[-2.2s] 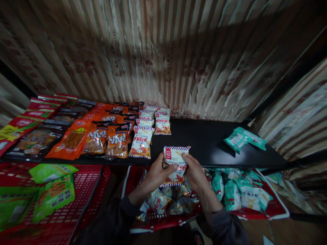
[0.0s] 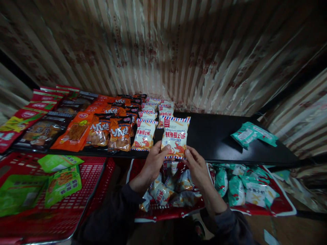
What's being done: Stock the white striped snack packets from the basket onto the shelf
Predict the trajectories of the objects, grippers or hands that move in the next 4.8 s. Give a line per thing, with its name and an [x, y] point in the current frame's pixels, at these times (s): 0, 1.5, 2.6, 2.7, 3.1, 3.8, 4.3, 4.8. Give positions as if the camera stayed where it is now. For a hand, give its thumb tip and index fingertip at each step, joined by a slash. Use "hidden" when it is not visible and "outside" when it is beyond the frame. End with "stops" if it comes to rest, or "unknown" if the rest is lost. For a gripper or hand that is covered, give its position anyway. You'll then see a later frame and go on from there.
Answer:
white striped snack packet: [175, 137] [174, 141] [181, 136] [181, 136] [180, 137] [179, 136] [182, 135] [170, 142]
left hand: [173, 145]/[171, 144] [173, 143]/[172, 141] [176, 147]/[173, 142] [177, 149]/[173, 142] [178, 148]/[176, 141] [178, 149]/[176, 140] [178, 147]/[170, 133] [175, 142]/[171, 134]
right hand: [185, 150]/[181, 147] [185, 149]/[182, 146] [186, 150]/[190, 141] [186, 150]/[190, 141] [185, 150]/[189, 141] [185, 150]/[189, 142] [192, 151]/[194, 141] [184, 162]/[178, 151]

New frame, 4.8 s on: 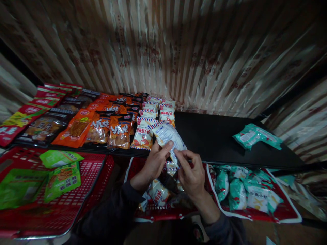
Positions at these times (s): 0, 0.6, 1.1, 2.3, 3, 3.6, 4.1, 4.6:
white striped snack packet: [169, 141] [176, 146] [188, 162] [190, 161] [191, 163] [188, 165] stops
left hand: [174, 141]/[171, 133] [179, 149]/[176, 140] [188, 169]/[189, 151] [188, 164]/[188, 161] [186, 165]/[187, 159] [186, 165]/[185, 163] [185, 163]/[184, 165] [185, 161]/[185, 165]
right hand: [183, 162]/[177, 150] [190, 153]/[195, 140] [198, 146]/[197, 145] [200, 146]/[200, 148] [199, 146]/[199, 147] [193, 148]/[193, 150] stops

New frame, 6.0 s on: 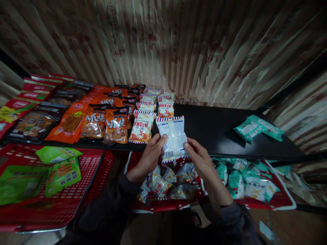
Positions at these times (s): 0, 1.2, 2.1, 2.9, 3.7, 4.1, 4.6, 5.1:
white striped snack packet: [173, 138] [184, 134] [178, 139] [175, 142] [177, 140] [178, 140] [170, 133] [170, 126]
left hand: [168, 135]/[171, 135] [174, 140]/[178, 132] [173, 136]/[173, 134] [172, 137]/[171, 134] [173, 140]/[173, 137] [172, 141]/[169, 136] [165, 133]/[164, 132] [166, 131]/[163, 127]
right hand: [184, 143]/[181, 139] [179, 149]/[188, 131] [184, 149]/[181, 139] [183, 138]/[180, 136] [184, 131]/[181, 131] [186, 130]/[182, 130] [177, 134]/[176, 133] [173, 142]/[175, 136]

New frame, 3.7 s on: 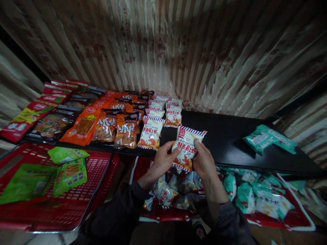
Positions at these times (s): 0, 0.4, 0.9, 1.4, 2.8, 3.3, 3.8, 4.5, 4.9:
white striped snack packet: [186, 148] [187, 147] [179, 140] [180, 134] [177, 122] [175, 122] stops
left hand: [183, 148]/[182, 144] [181, 149]/[178, 142] [175, 140]/[172, 139] [175, 138]/[172, 134] [173, 136]/[170, 125] [173, 138]/[168, 127] stops
right hand: [194, 139]/[190, 138] [195, 138]/[191, 138] [187, 142]/[185, 140] [183, 150]/[184, 144] [180, 133]/[183, 127] [177, 133]/[179, 127] [178, 134]/[179, 127] [177, 134]/[181, 126] [177, 127]/[180, 122]

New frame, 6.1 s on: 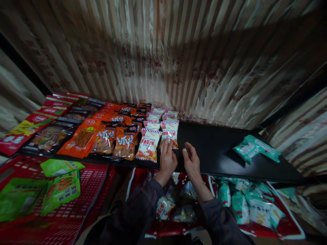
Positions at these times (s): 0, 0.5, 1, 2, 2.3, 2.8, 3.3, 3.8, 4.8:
white striped snack packet: [184, 214] [184, 214] [184, 211] [173, 168] [175, 165] [176, 155] [173, 156] [183, 172] [187, 162]
left hand: [171, 154]/[174, 143] [174, 187]/[182, 185] [185, 226]/[182, 206] [165, 152]/[164, 155] [166, 147]/[163, 150] [165, 143]/[165, 144] [163, 142]/[165, 143] [178, 154]/[178, 160] [186, 164]/[184, 162]
right hand: [184, 150]/[185, 144] [184, 183]/[180, 183] [181, 188]/[176, 187] [192, 164]/[186, 156] [192, 160]/[186, 157] [192, 156]/[189, 155] [190, 158]/[184, 156] [191, 156]/[188, 156] [201, 151]/[195, 151]

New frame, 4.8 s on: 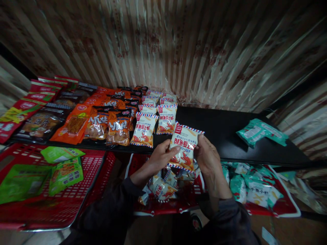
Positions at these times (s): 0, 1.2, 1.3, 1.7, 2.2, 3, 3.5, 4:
white striped snack packet: [183, 146] [179, 139] [180, 139] [178, 134] [172, 129] [179, 126] [182, 127] [183, 130]
left hand: [182, 148]/[181, 146] [178, 142]/[177, 135] [178, 142]/[177, 135] [175, 140]/[175, 135] [168, 133]/[170, 129] [172, 142]/[171, 129] [173, 143]/[172, 129] [175, 139]/[173, 125]
right hand: [198, 134]/[193, 135] [187, 139]/[188, 135] [188, 138]/[189, 134] [188, 138]/[189, 132] [179, 143]/[181, 136] [185, 141]/[188, 134] [187, 140]/[189, 133] [186, 149]/[189, 135]

